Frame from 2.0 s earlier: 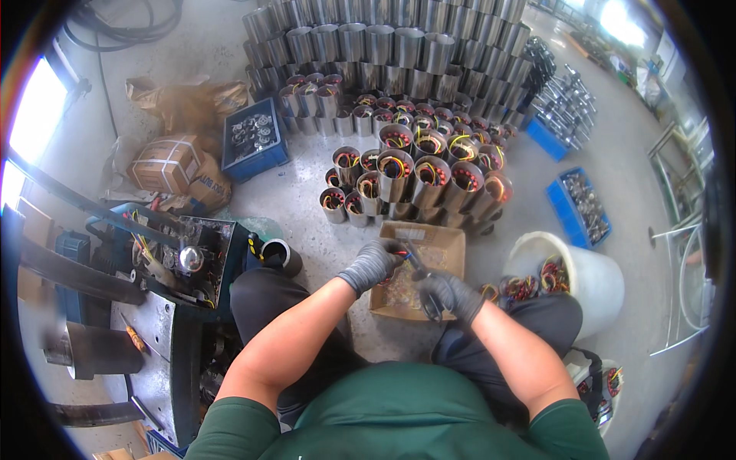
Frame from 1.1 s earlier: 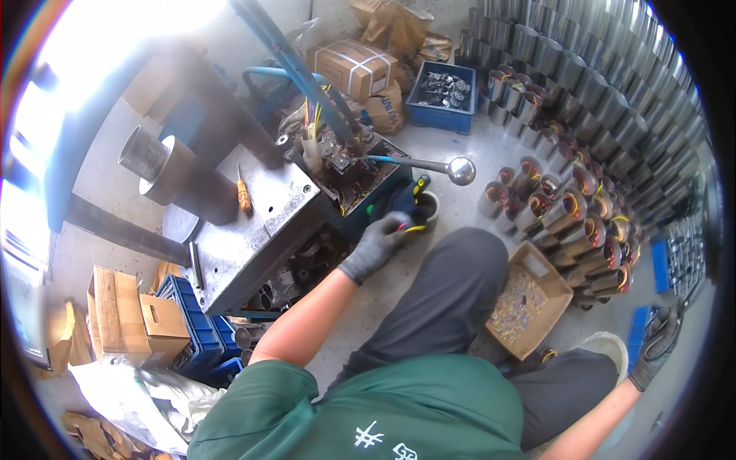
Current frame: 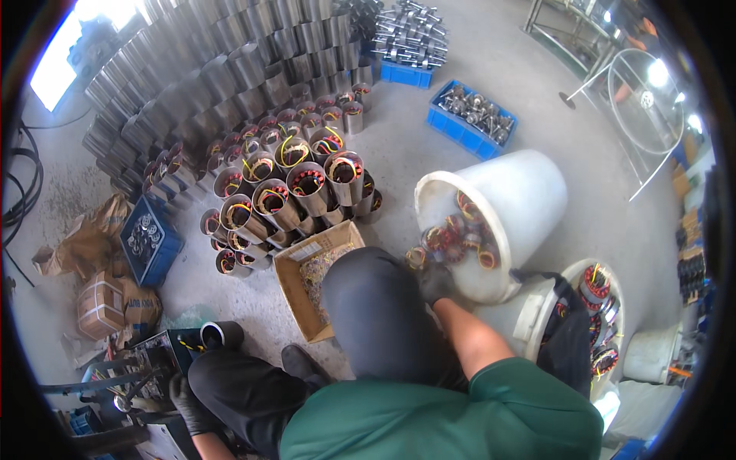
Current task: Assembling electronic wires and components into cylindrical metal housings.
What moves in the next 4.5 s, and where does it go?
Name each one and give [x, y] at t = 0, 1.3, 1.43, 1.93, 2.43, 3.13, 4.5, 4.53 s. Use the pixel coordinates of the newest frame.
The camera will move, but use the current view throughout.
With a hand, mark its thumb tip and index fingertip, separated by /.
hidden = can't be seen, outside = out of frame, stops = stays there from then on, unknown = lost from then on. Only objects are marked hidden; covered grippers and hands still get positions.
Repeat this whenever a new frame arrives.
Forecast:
large metal scissors: hidden [328, 198] [302, 241] [326, 254] [321, 256] [329, 256] [309, 288] [309, 289]
motor stator with colored wires: hidden [288, 226] [275, 259] [299, 275] [300, 282] [295, 284] [285, 304] [285, 306]
left hand: [187, 378]/[184, 373] [266, 271]/[253, 248] [276, 271]/[258, 249] [294, 270]/[278, 265] [297, 278]/[290, 260] [251, 261]/[252, 257] [286, 285]/[289, 283] [285, 285]/[289, 284]
right hand: [422, 272]/[427, 265] [303, 221]/[310, 186] [287, 254]/[290, 225] [302, 263]/[306, 242] [304, 271]/[306, 257] [312, 273]/[318, 255] [300, 304]/[298, 285] [300, 306]/[298, 288]

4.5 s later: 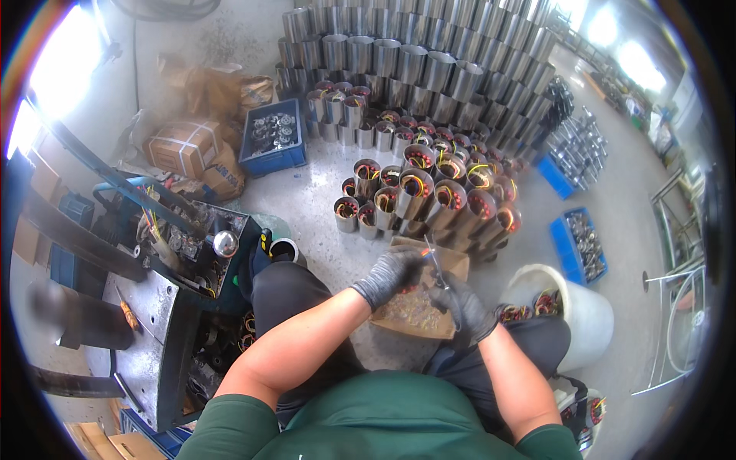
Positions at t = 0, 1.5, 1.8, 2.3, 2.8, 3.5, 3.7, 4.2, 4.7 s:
large metal scissors: [443, 282] [429, 307] [442, 287] [578, 245] hidden hidden hidden [504, 308] [507, 298]
motor stator with colored wires: [409, 279] [401, 295] [398, 289] [273, 244] hidden hidden hidden hidden hidden
left hand: [427, 266]/[426, 267] [421, 275]/[418, 278] [414, 265]/[412, 266] [279, 253]/[279, 243] [243, 364]/[239, 356] [222, 258]/[227, 254] [236, 216]/[240, 212] [361, 205]/[360, 204] [379, 243]/[383, 238]
right hand: [431, 289]/[430, 274] [427, 310]/[419, 306] [432, 295]/[432, 288] [573, 224]/[564, 218] [544, 285]/[544, 280] [482, 322]/[491, 321] [490, 314]/[495, 318] [511, 311]/[513, 311] [504, 302]/[510, 302]

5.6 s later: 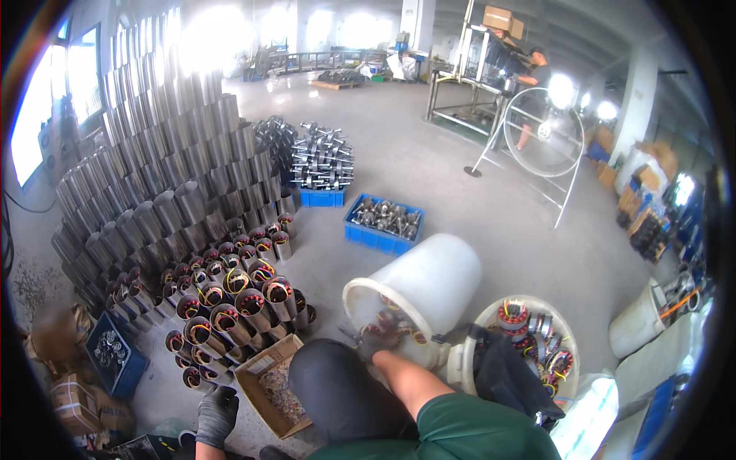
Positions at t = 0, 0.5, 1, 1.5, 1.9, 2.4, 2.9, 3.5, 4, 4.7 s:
large metal scissors: [355, 338] [319, 293] [227, 303] [259, 354] [271, 349] [268, 354] [266, 360] [260, 371] [263, 377] [262, 356]
motor stator with colored wires: hidden [329, 327] [263, 367] [231, 379] [257, 369] [251, 393] [259, 397] [273, 406] [277, 408] [261, 408]
left hand: [234, 399]/[232, 395] [237, 389]/[235, 383] [275, 379]/[232, 348] [223, 379]/[220, 366] [255, 380]/[252, 370] [249, 383]/[251, 380] [260, 393]/[260, 387] [268, 404]/[266, 402] [282, 410]/[277, 409] [257, 385]/[261, 380]
right hand: [368, 348]/[375, 333] [323, 297]/[329, 298] [223, 323]/[218, 307] [247, 361]/[246, 354] [260, 362]/[258, 340] [258, 370]/[258, 355] [257, 381]/[254, 365] [254, 371]/[250, 365] [260, 384]/[252, 372] [255, 371]/[252, 353]

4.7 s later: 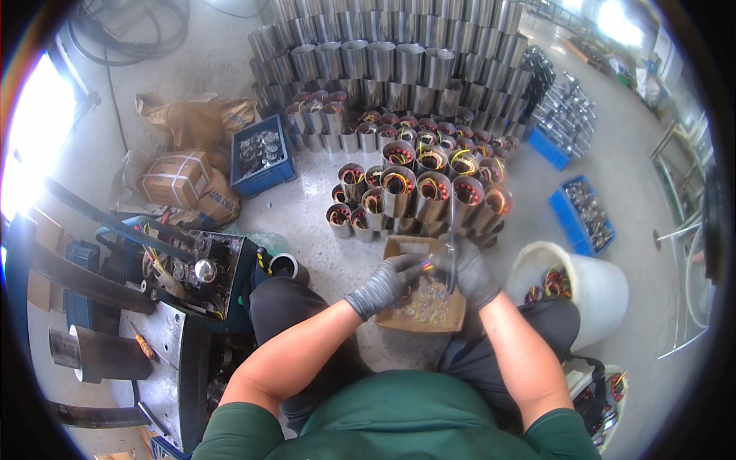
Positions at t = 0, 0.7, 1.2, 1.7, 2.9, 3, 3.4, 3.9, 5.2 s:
large metal scissors: [452, 247] [451, 251] [447, 252] [438, 260] [430, 282] [455, 254] [544, 190] [566, 230] hidden
motor stator with colored wires: [403, 290] [402, 286] [407, 282] [396, 274] [388, 293] [396, 280] [287, 233] [270, 395] hidden
left hand: [422, 268]/[424, 265] [419, 267]/[421, 263] [420, 267]/[424, 267] [407, 254]/[411, 250] [404, 279]/[408, 273] [406, 252]/[407, 248] [288, 241]/[295, 235] [253, 372]/[255, 372] [266, 312]/[264, 304]
right hand: [435, 256]/[441, 237] [433, 262]/[438, 245] [431, 260]/[438, 243] [433, 264]/[432, 253] [426, 274]/[424, 279] [447, 263]/[445, 270] [551, 186]/[533, 177] [557, 227]/[560, 221] [493, 306]/[501, 300]

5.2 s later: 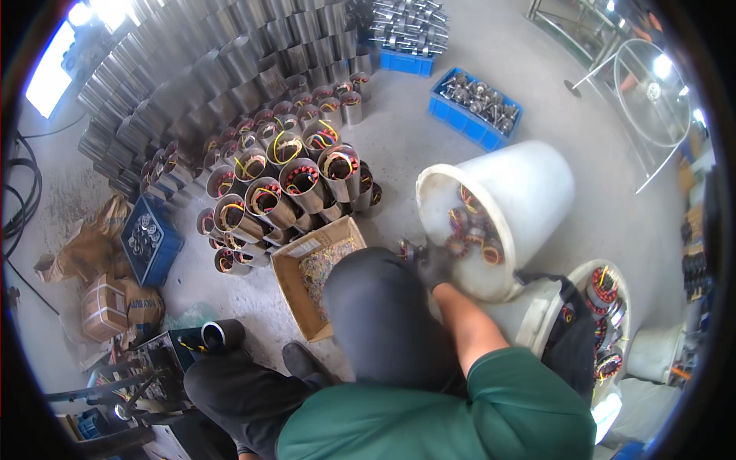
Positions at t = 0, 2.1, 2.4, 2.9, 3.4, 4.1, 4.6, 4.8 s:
large metal scissors: hidden [305, 251] [311, 250] [315, 262] [317, 285] [311, 298] [336, 300] [332, 281]
motor stator with colored wires: [412, 253] [275, 249] [278, 249] [282, 271] [278, 291] [296, 305] [305, 310] [297, 313]
left hand: [229, 379]/[223, 372] [275, 268]/[274, 256] [270, 271]/[259, 256] [261, 267]/[272, 259] [270, 277]/[273, 270] [296, 290]/[298, 287] [311, 299]/[313, 295] [296, 294]/[295, 290]
right hand: [423, 252]/[428, 240] [286, 271]/[283, 243] [289, 268]/[290, 238] [289, 280]/[288, 261] [304, 291]/[302, 280] [306, 309]/[305, 305] [325, 301]/[326, 308] [334, 281]/[332, 281]

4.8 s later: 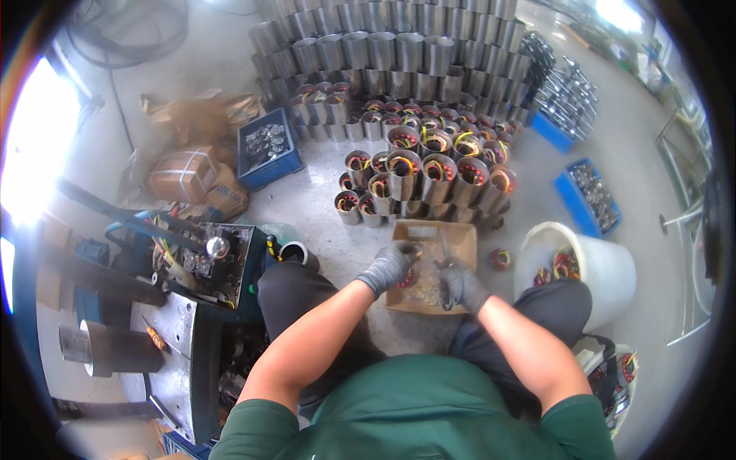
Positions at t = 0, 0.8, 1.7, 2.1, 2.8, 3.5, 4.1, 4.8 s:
large metal scissors: [446, 267] [582, 190] [527, 244] [509, 259] [549, 209] [474, 218] [497, 211] [469, 242]
motor stator with colored wires: [405, 275] [267, 336] hidden hidden hidden hidden hidden hidden
motor stator with colored wires: [499, 260] [499, 260] [499, 260] [501, 261] [528, 207] [451, 227] [467, 223] [439, 242]
left hand: [417, 259]/[415, 256] [270, 339]/[268, 327] [256, 348]/[258, 343] [245, 260]/[247, 254] [435, 228]/[436, 216] [447, 230]/[439, 224] [419, 202]/[418, 202] [435, 217]/[441, 216]
right hand: [449, 268]/[445, 268] [576, 186]/[574, 177] [512, 277]/[517, 275] [501, 265]/[510, 269] [533, 202]/[539, 196] [451, 224]/[471, 200] [495, 201]/[494, 199] [451, 239]/[459, 236]

